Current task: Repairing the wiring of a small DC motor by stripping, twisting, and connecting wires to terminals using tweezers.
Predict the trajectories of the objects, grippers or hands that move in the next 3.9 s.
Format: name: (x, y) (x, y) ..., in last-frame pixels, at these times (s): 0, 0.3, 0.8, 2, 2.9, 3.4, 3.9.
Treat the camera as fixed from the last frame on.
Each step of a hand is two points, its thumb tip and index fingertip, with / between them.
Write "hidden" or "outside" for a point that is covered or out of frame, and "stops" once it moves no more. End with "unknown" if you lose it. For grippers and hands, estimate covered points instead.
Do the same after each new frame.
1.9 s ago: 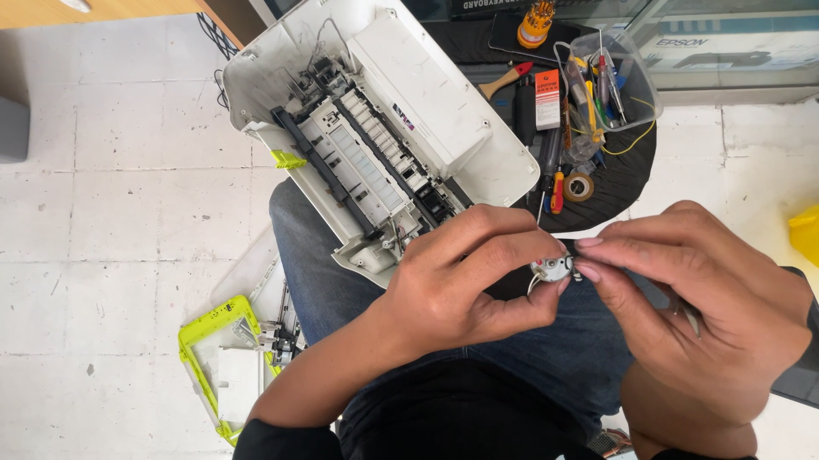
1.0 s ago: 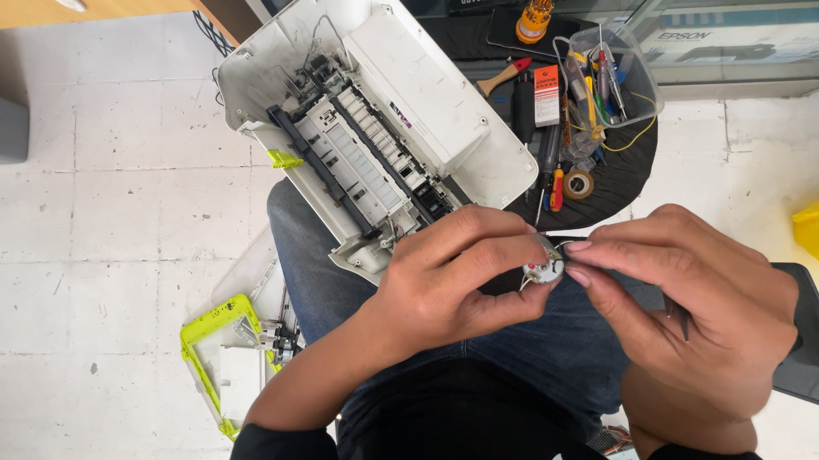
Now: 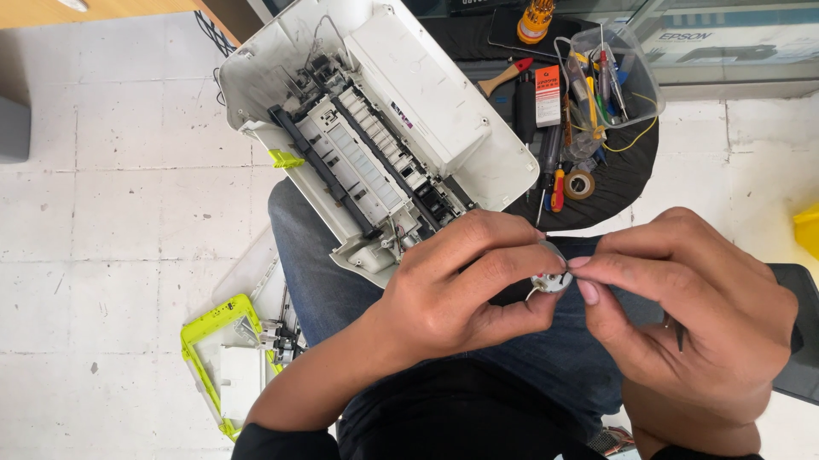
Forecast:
small silver DC motor with wires: (552, 277) (556, 275) (559, 278) (555, 272) (561, 276) (560, 270) (565, 265)
metal tweezers: (674, 327) (674, 321) (686, 331) (657, 332) (654, 294) (685, 305) (684, 304)
right hand: (584, 270)/(584, 260) (590, 263)/(589, 257) (588, 268)/(603, 260) (578, 275)/(591, 251) (588, 245)/(602, 240) (584, 278)/(608, 244) (581, 260)/(610, 239)

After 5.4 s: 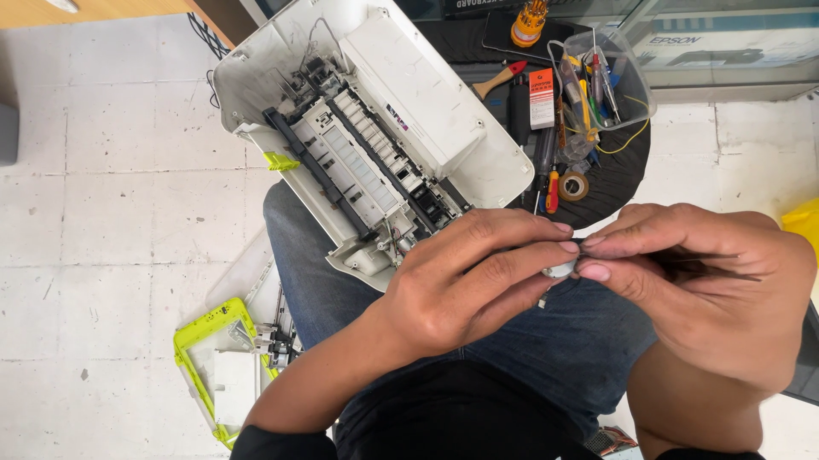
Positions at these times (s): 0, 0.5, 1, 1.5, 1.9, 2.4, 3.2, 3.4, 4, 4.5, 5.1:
small silver DC motor with wires: (561, 267) (560, 268) (570, 271) (565, 274) (556, 267) (557, 265) (542, 242) (549, 248) (544, 252) (551, 267) (553, 275)
metal tweezers: (685, 266) (690, 272) (693, 284) (696, 292) (687, 285) (681, 276) (634, 251) (625, 259) (635, 257) (628, 265) (629, 271)
left hand: (556, 278)/(569, 249) (557, 280)/(572, 249) (564, 287)/(571, 262) (562, 287)/(568, 254) (553, 279)/(562, 248) (557, 269)/(564, 247) (555, 256)/(546, 221) (558, 262)/(553, 226) (554, 261)/(549, 232) (558, 272)/(557, 245) (558, 280)/(560, 256)
right hand: (582, 270)/(602, 243) (589, 268)/(601, 240) (595, 270)/(613, 248) (588, 277)/(596, 255) (586, 255)/(592, 239) (580, 244)/(610, 238) (608, 232)/(618, 208) (597, 243)/(638, 239) (612, 256)/(617, 236) (603, 254)/(614, 246) (607, 259)/(619, 251)

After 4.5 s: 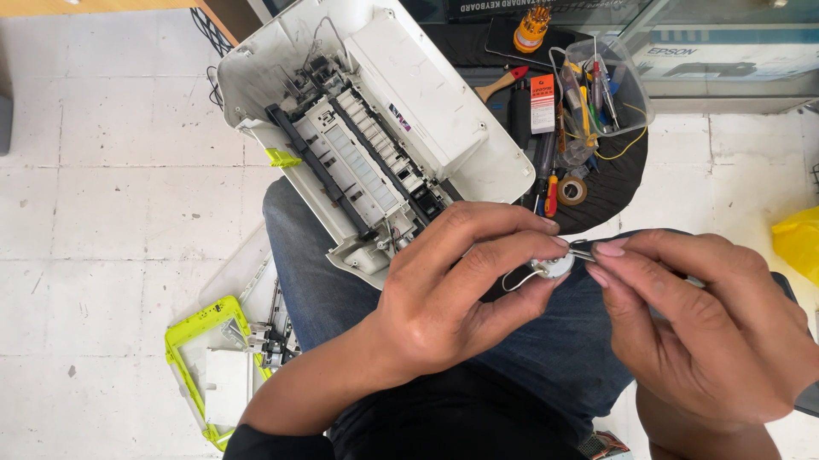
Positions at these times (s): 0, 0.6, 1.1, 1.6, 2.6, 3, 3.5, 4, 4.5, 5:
small silver DC motor with wires: (553, 264) (555, 272) (557, 275) (566, 284) (578, 305) (577, 306) (576, 309) (581, 313) (589, 315) (583, 303)
metal tweezers: (627, 264) (628, 270) (630, 276) (636, 279) (647, 297) (646, 296) (648, 302) (647, 305) (654, 309) (646, 295)
left hand: (559, 270)/(559, 243) (560, 277)/(562, 253) (566, 284)/(565, 253) (577, 294)/(575, 263) (587, 320)/(588, 283) (585, 320)/(588, 285) (584, 323)/(587, 288) (587, 326)/(590, 291) (599, 328)/(600, 294) (591, 324)/(594, 286)
right hand: (603, 254)/(613, 246) (607, 259)/(618, 251) (616, 272)/(618, 257) (618, 273)/(626, 270) (643, 302)/(639, 283) (635, 300)/(638, 282) (641, 291)/(635, 291) (648, 302)/(644, 291) (652, 314)/(655, 295) (622, 300)/(654, 259)

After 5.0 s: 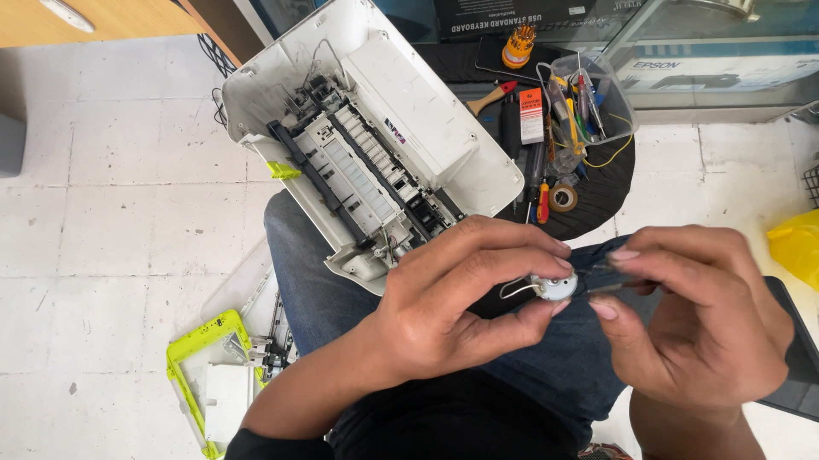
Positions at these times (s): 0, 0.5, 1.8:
small silver DC motor with wires: (555, 285) (546, 284) (540, 279)
left hand: (564, 305)/(564, 268) (554, 297)/(555, 263) (536, 292)/(551, 263)
right hand: (599, 289)/(628, 250) (585, 266)/(623, 250) (606, 285)/(596, 255)

